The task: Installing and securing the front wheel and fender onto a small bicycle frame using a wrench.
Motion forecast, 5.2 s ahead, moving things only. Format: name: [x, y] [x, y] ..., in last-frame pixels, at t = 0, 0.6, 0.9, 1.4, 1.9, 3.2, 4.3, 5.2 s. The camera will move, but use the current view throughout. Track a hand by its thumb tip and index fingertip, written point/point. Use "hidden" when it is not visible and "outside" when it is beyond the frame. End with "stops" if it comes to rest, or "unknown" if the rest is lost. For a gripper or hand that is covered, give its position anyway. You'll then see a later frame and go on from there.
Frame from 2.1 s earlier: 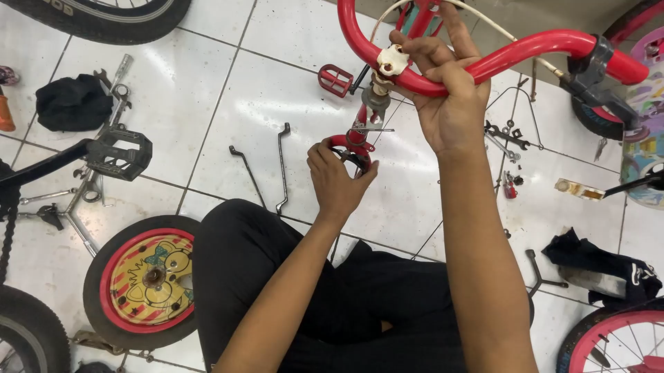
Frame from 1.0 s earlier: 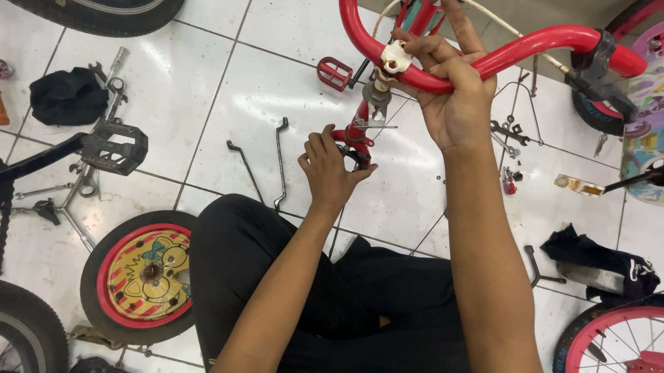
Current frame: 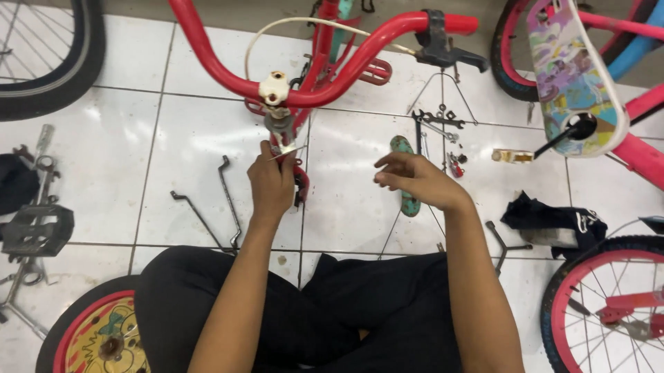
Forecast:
small red bicycle frame with handlebar and fork: [278, 114] [273, 114] [277, 115] [279, 108] [290, 103] [292, 106] [289, 104] [285, 125]
rusty teal fender with wire stays: [406, 176] [407, 174] [413, 162] [347, 233] [307, 252] [294, 205] [283, 200] [290, 193]
left hand: [297, 150]/[281, 150] [298, 147]/[288, 150] [303, 148]/[290, 149] [300, 153]/[287, 150] [301, 156]/[279, 138] [302, 159]/[278, 137] [299, 157]/[276, 136] [301, 162]/[289, 149]
right hand: [382, 179]/[378, 165] [400, 185]/[421, 172] [402, 173]/[422, 164] [343, 242]/[349, 215] [299, 241]/[306, 224] [285, 197]/[299, 189] [267, 211]/[286, 196] [275, 195]/[291, 191]

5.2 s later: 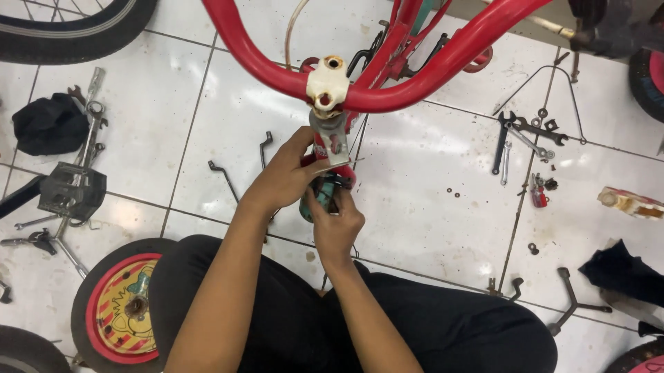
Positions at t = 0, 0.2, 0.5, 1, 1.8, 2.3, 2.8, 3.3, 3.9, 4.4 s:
small red bicycle frame with handlebar and fork: [328, 110] [325, 117] [311, 110] [320, 118] [330, 124] [321, 124] [316, 127] [295, 134] [304, 135] [297, 159]
rusty teal fender with wire stays: [322, 193] [321, 198] [315, 197] [315, 200] [302, 205] [301, 204] [307, 202] [303, 211] [304, 205] [294, 207]
left hand: [338, 162]/[330, 137] [337, 165]/[333, 136] [329, 160]/[326, 141] [327, 163]/[326, 145] [329, 172]/[329, 142] [335, 190]/[331, 143] [335, 201]/[330, 139] [304, 195]/[306, 145] [307, 189]/[314, 139] [293, 190]/[295, 178]
right hand: [306, 190]/[325, 187] [301, 201]/[324, 200] [299, 208]/[321, 207] [295, 213]/[316, 212] [310, 193]/[308, 201] [313, 190]/[306, 201] [322, 192]/[311, 207] [317, 185]/[313, 213] [315, 189]/[308, 199] [315, 204]/[310, 200]

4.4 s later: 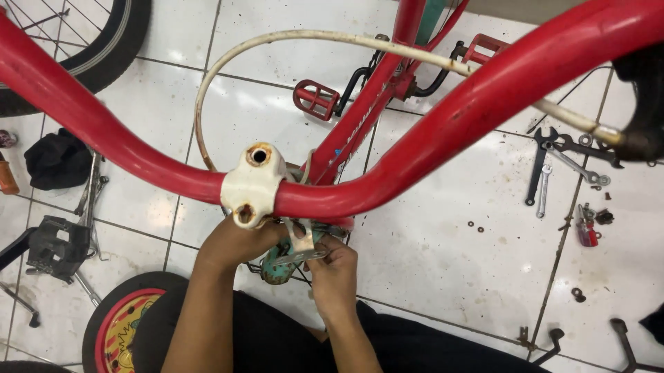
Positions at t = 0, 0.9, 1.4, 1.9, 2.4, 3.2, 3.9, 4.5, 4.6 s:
small red bicycle frame with handlebar and fork: [284, 197] [273, 194] [275, 190] [278, 192] [289, 190] [266, 192] [274, 192] [262, 184] [259, 181]
rusty teal fender with wire stays: [282, 255] [299, 256] [291, 257] [289, 257] [286, 259] [296, 248] [297, 243] [292, 241] [296, 237]
left hand: [281, 235]/[285, 217] [280, 231]/[285, 214] [279, 231]/[284, 213] [278, 233]/[283, 214] [278, 235]/[285, 208] [278, 227]/[287, 195] [285, 226]/[294, 180] [288, 224]/[296, 163] [288, 225]/[296, 161]
right hand: [305, 250]/[300, 245] [308, 241]/[299, 231] [304, 245]/[302, 229] [304, 245]/[304, 228] [294, 253]/[292, 251] [295, 249]/[299, 229] [293, 252]/[300, 228] [291, 251]/[294, 237] [294, 254]/[295, 239]

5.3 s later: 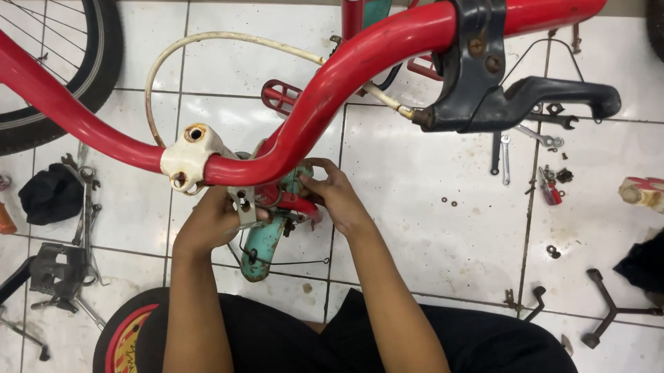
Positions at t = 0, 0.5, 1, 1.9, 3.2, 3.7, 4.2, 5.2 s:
small red bicycle frame with handlebar and fork: [230, 172] [247, 151] [284, 151] [224, 139] [266, 156] [263, 157] [253, 156] [245, 153]
rusty teal fender with wire stays: [266, 234] [273, 233] [273, 246] [275, 240] [282, 236] stops
left hand: [263, 221]/[262, 189] [273, 219]/[269, 178] [292, 230]/[270, 184] [285, 227]/[263, 167] [291, 221]/[280, 171] [290, 222]/[277, 169] [292, 223]/[279, 171] [288, 225]/[270, 167]
right hand: [300, 176]/[305, 162] [309, 169]/[314, 154] [287, 166]/[286, 157] [464, 192]/[469, 172] [296, 177]/[292, 153] [292, 177]/[288, 157] [286, 177]/[286, 165] [289, 172]/[293, 168]

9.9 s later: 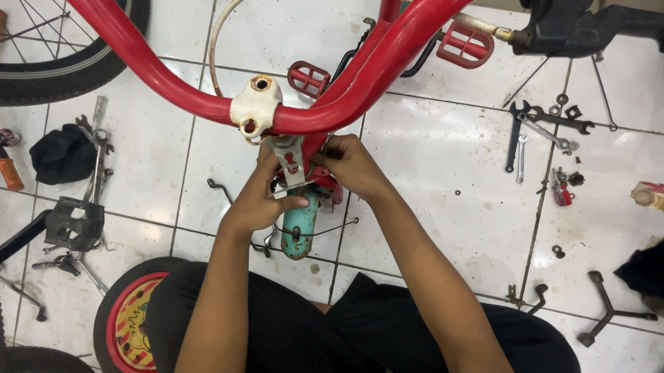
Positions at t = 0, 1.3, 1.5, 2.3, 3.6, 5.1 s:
right hand: [309, 157]/[310, 161] [309, 156]/[315, 148] [310, 160]/[313, 147] [311, 159]/[314, 145] [313, 159]/[314, 143] [316, 158]/[317, 140]

